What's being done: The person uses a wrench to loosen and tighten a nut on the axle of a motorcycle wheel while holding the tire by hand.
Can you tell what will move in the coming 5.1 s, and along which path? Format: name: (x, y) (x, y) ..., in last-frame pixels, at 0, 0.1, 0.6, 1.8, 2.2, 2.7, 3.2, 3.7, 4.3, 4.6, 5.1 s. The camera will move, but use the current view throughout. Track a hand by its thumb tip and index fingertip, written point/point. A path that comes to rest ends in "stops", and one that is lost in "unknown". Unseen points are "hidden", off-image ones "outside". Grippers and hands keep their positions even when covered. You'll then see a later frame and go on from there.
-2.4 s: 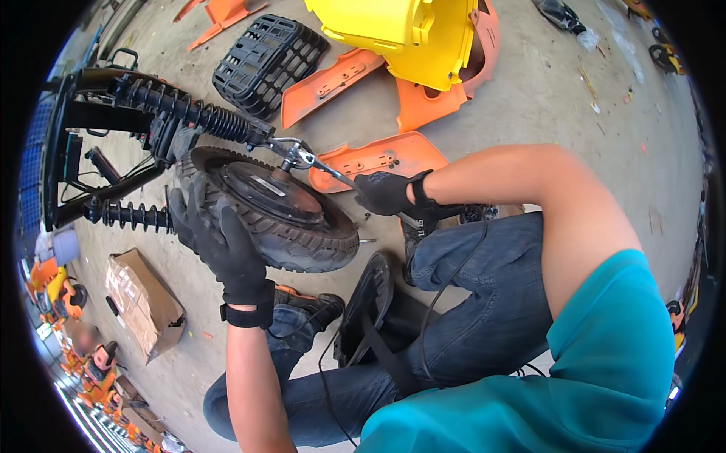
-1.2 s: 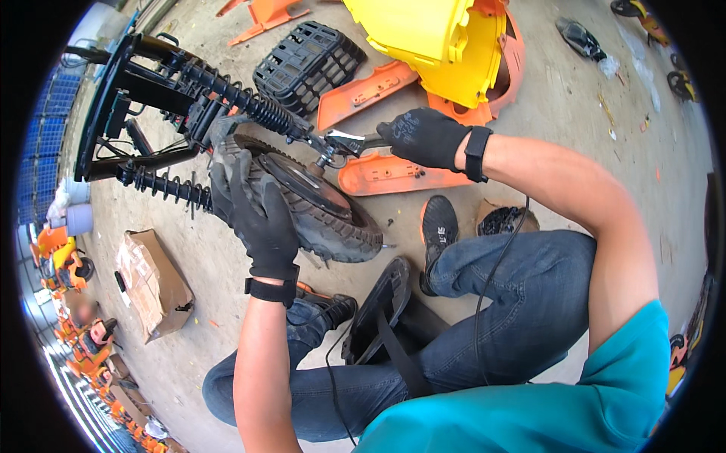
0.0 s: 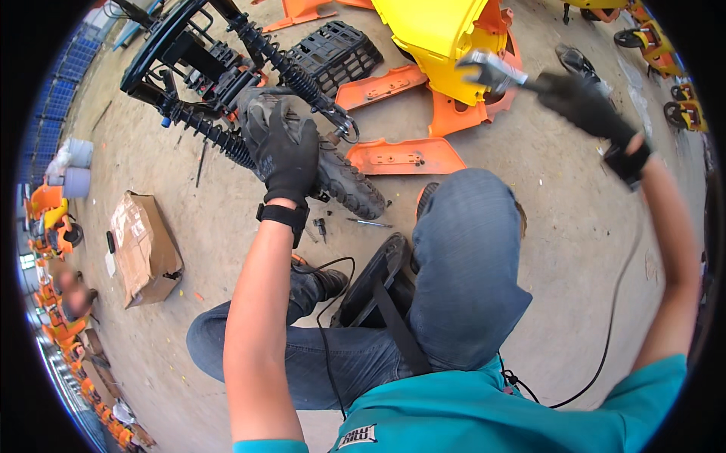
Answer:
large adjustable wrench: (531, 84) (481, 131) (402, 146) (393, 155) (399, 157) (405, 141) (398, 140) (361, 58) (423, 116) (415, 125) (406, 130)
left hand: (311, 125)/(280, 102) (323, 116)/(281, 96) (301, 135)/(288, 109) (306, 132)/(294, 106) (306, 133)/(294, 106) (306, 133)/(291, 107) (307, 136)/(289, 107) (320, 133)/(294, 103) (314, 135)/(291, 106) (314, 137)/(291, 108) unknown
right hand: (546, 96)/(539, 83) (488, 144)/(482, 131) (405, 153)/(401, 146) (403, 170)/(401, 155) (406, 171)/(392, 153) (411, 141)/(392, 139) (400, 149)/(393, 138) (344, 58)/(360, 68) (439, 103)/(419, 105) (430, 117)/(414, 117) (422, 128)/(406, 124)

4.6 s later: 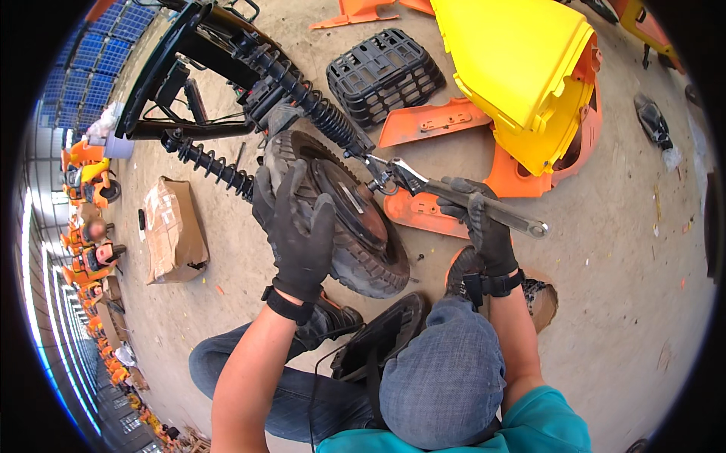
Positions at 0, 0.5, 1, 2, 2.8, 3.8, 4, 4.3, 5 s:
large adjustable wrench: (456, 196) (443, 204) (439, 202) (472, 153) (441, 199) (434, 167) (419, 135) (429, 169) (433, 176)
axle nut: (388, 176) (384, 177) (383, 179) (382, 180) (382, 182) (380, 179) (381, 178) (374, 183) (377, 183)
right hand: (475, 192)/(457, 181) (462, 209)/(445, 191) (439, 200)/(432, 186) (464, 149)/(450, 148) (455, 198)/(445, 186) (428, 157)/(417, 157) (409, 125)/(404, 129) (425, 158)/(420, 156) (430, 169)/(426, 166)

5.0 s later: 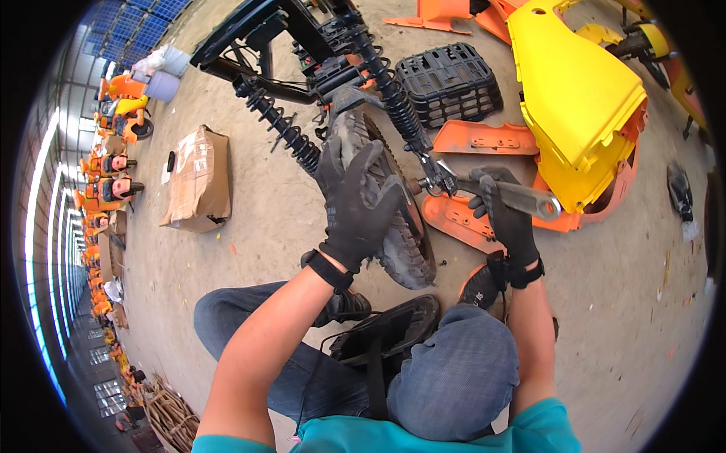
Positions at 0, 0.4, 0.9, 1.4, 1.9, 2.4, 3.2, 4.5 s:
large adjustable wrench: (483, 189) (476, 193) (459, 141) (448, 115) (501, 206) (486, 219) (488, 178) (495, 218)
right hand: (483, 181)/(479, 179) (476, 188)/(474, 182) (451, 118)/(454, 135) (432, 84)/(439, 88) (509, 201)/(502, 189) (490, 223)/(487, 209) (469, 171)/(469, 172) (498, 218)/(493, 205)

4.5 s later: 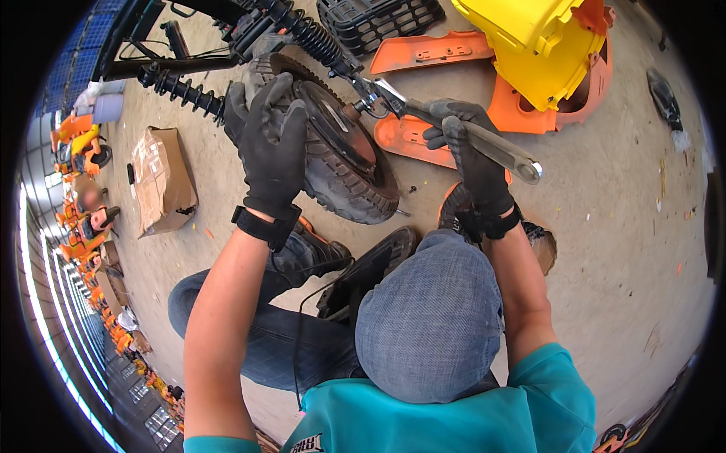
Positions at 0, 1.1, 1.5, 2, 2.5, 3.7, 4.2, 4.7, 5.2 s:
large adjustable wrench: (445, 122) (422, 137) (424, 130) (373, 43) (462, 80) (439, 122) (431, 125) (430, 146) (422, 147)
right hand: (448, 122)/(440, 109) (440, 156)/(428, 137) (437, 140)/(427, 126) (338, 2)/(348, 4) (454, 62)/(433, 61) (437, 116)/(427, 107) (444, 133)/(431, 121) (433, 155)/(424, 133) (425, 166)/(420, 146)

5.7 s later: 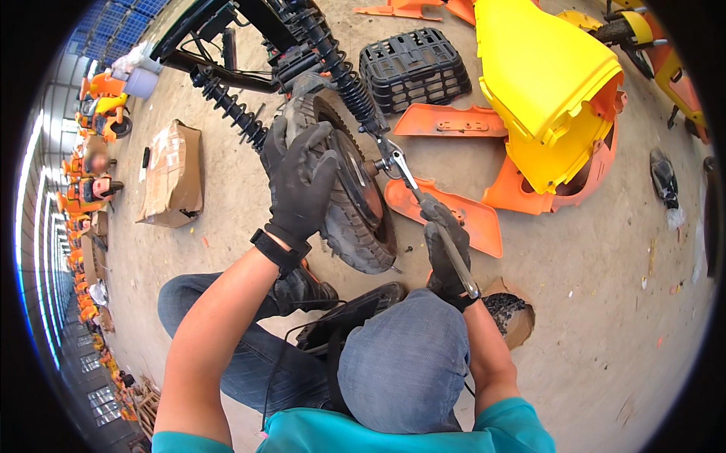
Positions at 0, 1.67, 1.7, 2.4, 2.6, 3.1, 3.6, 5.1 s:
large adjustable wrench: (425, 207) (439, 193) (438, 193) (414, 108) (392, 90) (482, 168) (453, 188) (441, 200)
right hand: (427, 225)/(430, 204) (438, 199)/(440, 187) (438, 198)/(439, 187) (398, 103)/(409, 110) (380, 81)/(392, 88) (476, 157)/(472, 146) (449, 185)/(449, 173) (454, 209)/(449, 191)

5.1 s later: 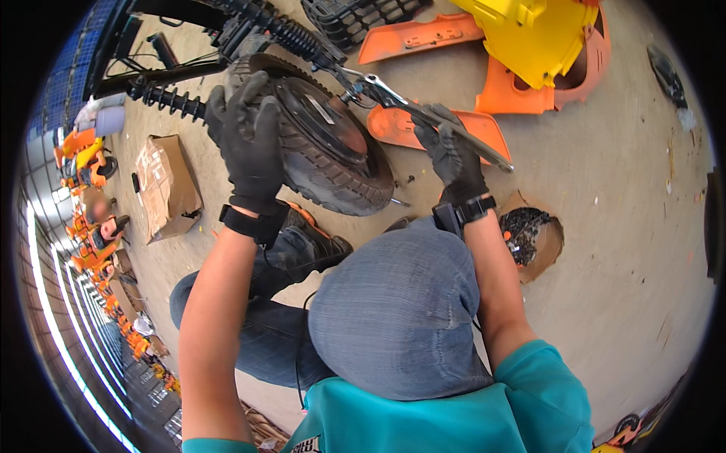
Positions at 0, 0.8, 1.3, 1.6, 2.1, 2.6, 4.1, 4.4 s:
large adjustable wrench: (427, 117) (416, 128) (407, 124) (417, 126) (395, 142) (421, 135) (411, 132) (415, 129)
axle nut: (357, 91) (356, 90) hidden hidden hidden (378, 89) (362, 91) (366, 87)
left hand: (273, 106)/(265, 79) (275, 107)/(264, 80) (305, 115)/(298, 98) (303, 106)/(274, 80) (297, 118)/(285, 96) (292, 99)/(269, 73) (292, 130)/(261, 73) (289, 128)/(259, 71)
right hand: (445, 123)/(433, 105) (429, 142)/(416, 117) (419, 155)/(424, 125) (429, 159)/(423, 136) (435, 186)/(397, 159) (424, 170)/(424, 142) (424, 158)/(424, 130) (421, 151)/(422, 138)

